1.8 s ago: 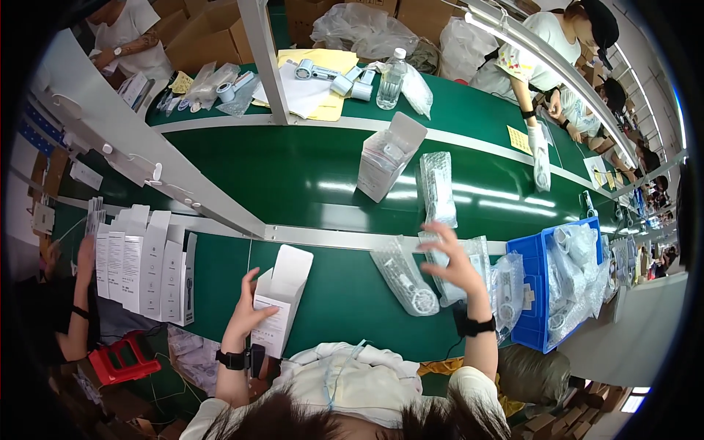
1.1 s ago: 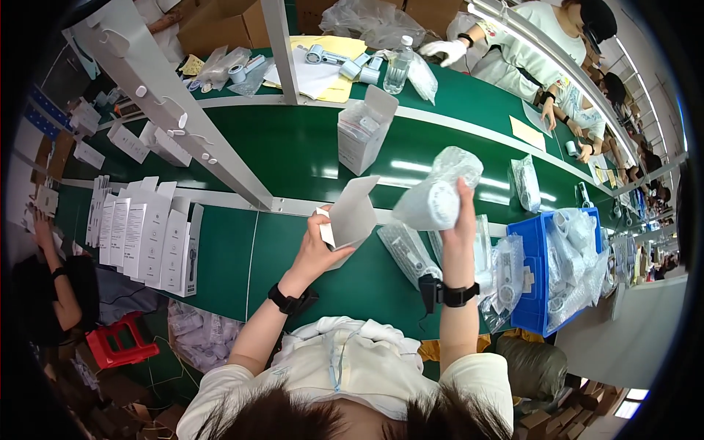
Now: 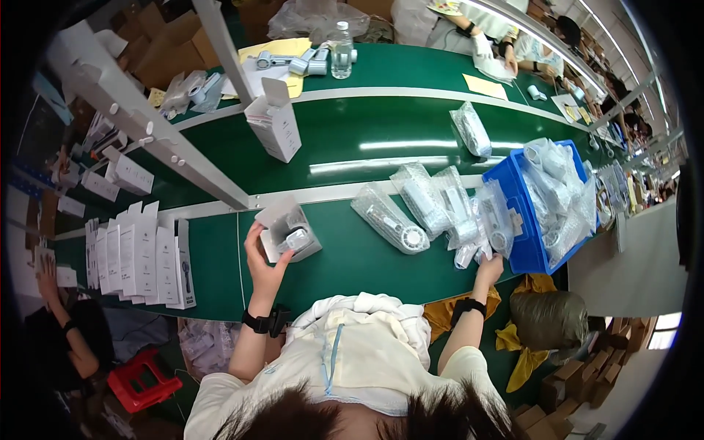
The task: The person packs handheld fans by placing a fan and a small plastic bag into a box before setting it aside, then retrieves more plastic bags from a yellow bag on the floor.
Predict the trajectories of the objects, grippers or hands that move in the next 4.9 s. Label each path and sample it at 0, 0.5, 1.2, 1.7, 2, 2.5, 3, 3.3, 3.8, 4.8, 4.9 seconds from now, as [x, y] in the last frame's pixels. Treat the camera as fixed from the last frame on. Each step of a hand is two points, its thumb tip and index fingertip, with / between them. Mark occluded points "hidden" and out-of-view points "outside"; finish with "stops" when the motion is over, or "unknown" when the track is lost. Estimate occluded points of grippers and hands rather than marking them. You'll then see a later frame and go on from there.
white carton: [288, 229] [289, 227] [279, 234] [328, 113] [207, 139] stops
white carton: hidden [133, 257] [131, 258] [305, 231] [310, 246] [324, 190] [326, 189] [304, 218] [308, 229] [286, 234] [292, 229]
bubble-wrapped handheld fan: [471, 130] [471, 130] [471, 130] [471, 130] [416, 121] [404, 117] [334, 170] [309, 223] [313, 240] hidden hidden
small plastic accessory bag: [475, 255] [258, 253] [273, 226] [322, 91] [304, 89] [304, 89] hidden hidden hidden hidden hidden
small plastic accessory bag: hidden hidden hidden hidden hidden hidden hidden hidden [465, 252] [286, 242] [295, 234]
left hand: [291, 250]/[264, 231] [279, 231]/[271, 230] [145, 277]/[118, 256] [309, 280]/[281, 242] [313, 251]/[294, 217] [335, 229]/[320, 194] [348, 228]/[313, 209] [315, 245]/[278, 227] [315, 247]/[301, 229] [271, 231]/[264, 223] [228, 237]/[210, 221]
right hand: [482, 253]/[494, 253] [319, 252]/[310, 250] [301, 257]/[291, 207] [337, 148]/[352, 101] [411, 122]/[424, 98] [414, 116]/[429, 100] [343, 200]/[362, 173] [444, 228]/[457, 214] [461, 263]/[475, 243] [319, 260]/[305, 235] [322, 253]/[315, 212]

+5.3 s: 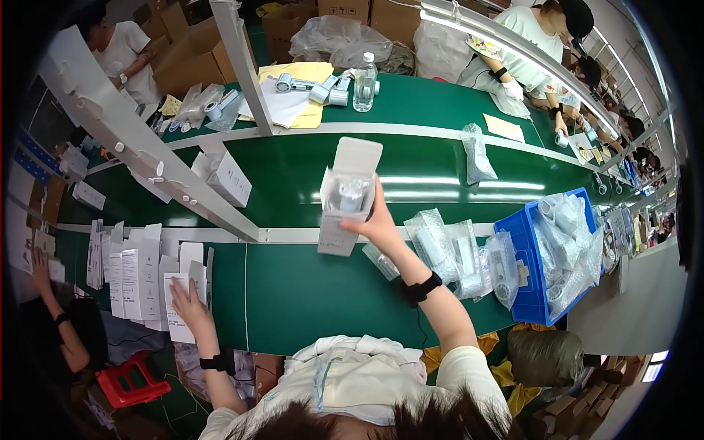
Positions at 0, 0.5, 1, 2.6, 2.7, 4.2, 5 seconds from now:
white carton: [348, 198] [341, 140] stops
white carton: [181, 297] [264, 288] [294, 295] [319, 297] [322, 298] [313, 313] [316, 318]
bubble-wrapped handheld fan: [476, 155] [476, 155] [432, 158] [326, 307] [329, 307] [320, 313] hidden
small plastic accessory bag: [350, 195] [341, 146] [341, 146] hidden hidden hidden hidden
small plastic accessory bag: hidden hidden hidden [489, 269] [492, 269] [472, 277] [313, 334]
left hand: [196, 303]/[186, 277] [273, 324]/[260, 286] [293, 300]/[276, 263] [323, 308]/[294, 289] [324, 311]/[296, 292] [319, 300]/[315, 291] [235, 278]/[215, 263]
right hand: [339, 230]/[364, 176] [391, 184]/[410, 145] [434, 182]/[439, 159] [476, 266]/[478, 259] [488, 268]/[489, 263] [485, 256]/[490, 253] [329, 322]/[318, 299]

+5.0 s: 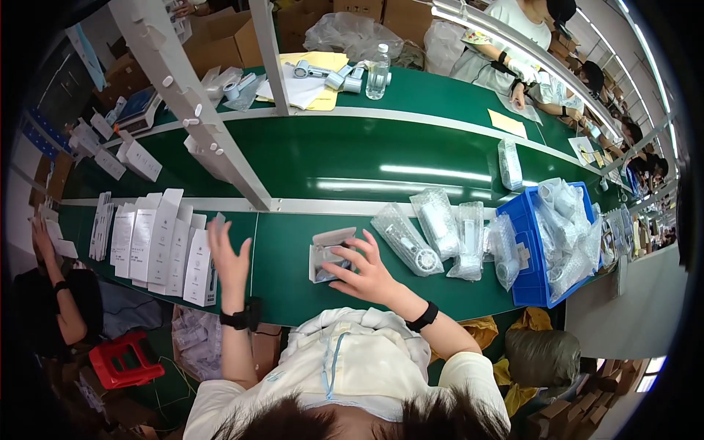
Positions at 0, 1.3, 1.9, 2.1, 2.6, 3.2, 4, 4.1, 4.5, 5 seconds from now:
white carton: [333, 255] [310, 124] stops
white carton: [200, 264] [319, 252] [326, 221] [329, 225] [347, 230] [342, 233] [318, 249] [314, 250] [307, 241] [305, 242]
bubble-wrapped handheld fan: [509, 164] [509, 164] [473, 156] [469, 161] [424, 179] [392, 226] [324, 248] [320, 248] [299, 243] [296, 247]
small plastic accessory bag: [333, 261] [310, 114] [310, 114] [310, 114] hidden hidden hidden hidden hidden hidden
left hand: [246, 242]/[228, 225] [321, 277]/[292, 221] [335, 253]/[309, 218] [326, 265]/[313, 229] [331, 269]/[329, 227] [349, 268]/[327, 240] [311, 281]/[296, 250] [311, 279]/[300, 250] [306, 257]/[301, 252] [309, 256]/[303, 252]
right hand: [337, 286]/[330, 258] [324, 254]/[339, 219] [466, 154]/[477, 143] [459, 167]/[472, 148] [426, 182]/[451, 149] [382, 234]/[424, 223] [487, 249]/[489, 250] [484, 245]/[487, 245] [485, 235]/[490, 233] [484, 236]/[489, 239]

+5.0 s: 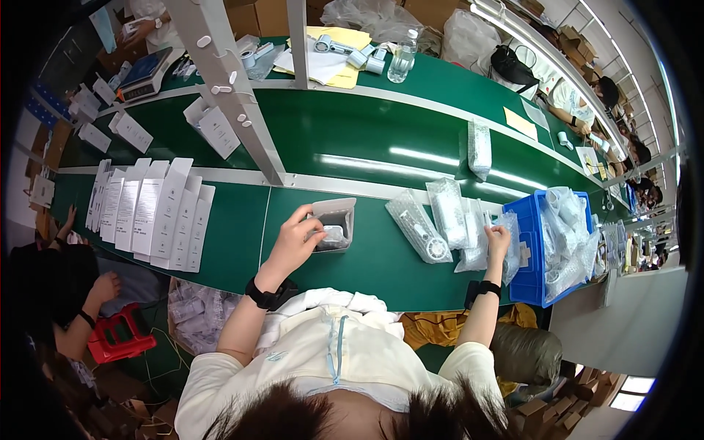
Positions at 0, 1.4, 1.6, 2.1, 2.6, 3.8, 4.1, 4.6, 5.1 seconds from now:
white carton: [332, 225] [312, 235] [307, 226] [345, 66] [207, 105] stops
white carton: [163, 209] [163, 209] [151, 206] [307, 238] [306, 226] [322, 210] [326, 216] [322, 218] [315, 216]
bubble-wrapped handheld fan: [479, 150] [479, 150] [479, 150] [479, 150] [415, 141] [322, 216] [326, 224] [325, 221] hidden
small plastic accessory bag: [491, 222] [335, 235] [333, 233] [360, 122] [343, 127] hidden hidden hidden hidden
small plastic accessory bag: hidden hidden hidden hidden hidden [494, 227] [499, 227] [374, 208] [308, 219]
left hand: [325, 237]/[319, 232] [262, 204]/[244, 183] [163, 226]/[142, 191] [303, 280]/[289, 233] [307, 246]/[305, 206] [316, 247]/[292, 220] [317, 250]/[296, 220] [317, 224]/[312, 219] [253, 205]/[237, 185]
right hand: [488, 229]/[491, 232] [337, 264]/[334, 240] [338, 258]/[357, 207] [359, 139]/[380, 98] [412, 140]/[429, 119] [478, 246]/[480, 244] [488, 234]/[491, 236] [401, 211]/[418, 191] [327, 253]/[326, 219]

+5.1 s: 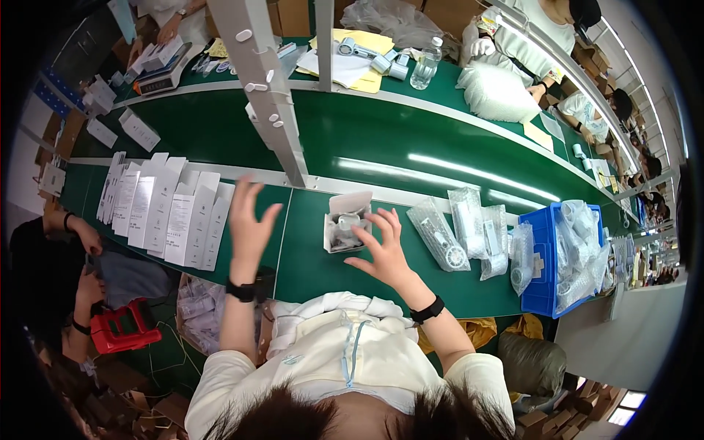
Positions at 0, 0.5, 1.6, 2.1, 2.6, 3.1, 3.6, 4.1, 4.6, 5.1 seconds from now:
white carton: [348, 223] [395, 138] [308, 97] stops
white carton: [161, 203] [150, 208] [370, 223] [384, 207] [394, 207] [373, 214] [380, 213] [376, 215] [375, 198] [465, 113]
white carton: hidden hidden [234, 233] [234, 233] [234, 233] [234, 233] [234, 233] [234, 233] [232, 232] [366, 217]
bubble-wrapped handheld fan: [439, 235] [439, 235] [456, 214] [438, 200] [414, 205] [363, 223] [369, 223] [371, 214] hidden hidden
small plastic accessory bag: [350, 229] [407, 131] [389, 107] [389, 107] hidden hidden hidden hidden hidden hidden
small plastic accessory bag: hidden hidden hidden hidden hidden [527, 222] [522, 217] [374, 230] [380, 208] [467, 110]
left hand: [276, 207]/[260, 185] [155, 240]/[142, 215] [363, 249]/[364, 198] [379, 246]/[362, 215] [390, 245]/[369, 216] [354, 249]/[341, 213] [356, 226]/[351, 219] [358, 216]/[353, 213] [243, 250]/[228, 212] [347, 248]/[344, 195]
right hand: [349, 258]/[352, 224] [373, 175]/[412, 132] [470, 206]/[481, 192] [447, 198]/[474, 195] [393, 217]/[412, 200] [512, 231]/[511, 220] [514, 232]/[516, 225] [361, 247]/[366, 238] [357, 239]/[381, 189] [429, 147]/[461, 122]

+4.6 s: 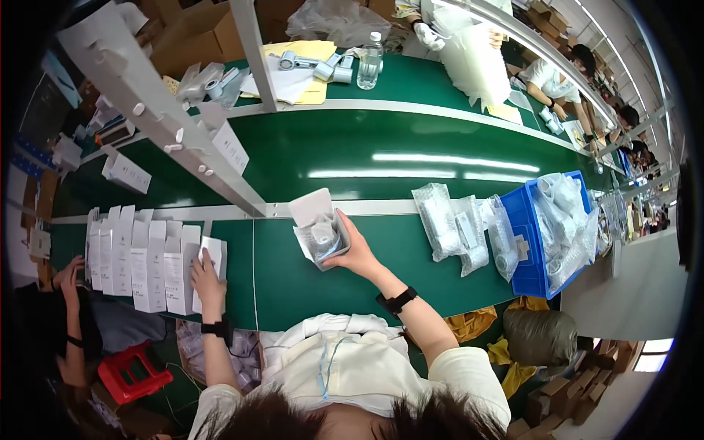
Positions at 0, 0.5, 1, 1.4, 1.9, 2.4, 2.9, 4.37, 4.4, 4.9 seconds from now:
white carton: [320, 229] [402, 123] [239, 128] stops
white carton: [210, 269] [329, 238] [349, 215] [344, 212] [346, 213] [345, 214] [326, 232] [329, 215] [330, 203] [401, 127]
white carton: hidden [186, 269] [186, 269] [186, 269] [186, 269] [186, 269] [186, 269] [183, 272] [180, 275] [250, 269]
bubble-wrapped handheld fan: [438, 220] [438, 220] [438, 221] [387, 198] [393, 193] [392, 195] [331, 236] hidden hidden hidden
small plastic accessory bag: [324, 240] [407, 114] [372, 117] [372, 117] [372, 117] [372, 117] hidden hidden hidden hidden
small plastic accessory bag: hidden hidden hidden [458, 236] [458, 236] [458, 236] [451, 235] [333, 225] [333, 216] [398, 125]
left hand: [224, 284]/[202, 251] [317, 271]/[301, 222] [348, 251]/[339, 215] [359, 244]/[329, 222] [360, 243]/[331, 222] [355, 243]/[327, 223] [329, 264]/[304, 236] [187, 285]/[170, 260] [186, 287]/[171, 264] [255, 291]/[224, 253]
right hand: [325, 261]/[341, 207] [389, 151]/[417, 119] [430, 220]/[445, 192] [368, 208]/[412, 193] [382, 211]/[408, 191] [391, 211]/[416, 200] [447, 236]/[447, 227] [332, 245]/[351, 191] [329, 237]/[348, 183] [398, 149]/[430, 120]

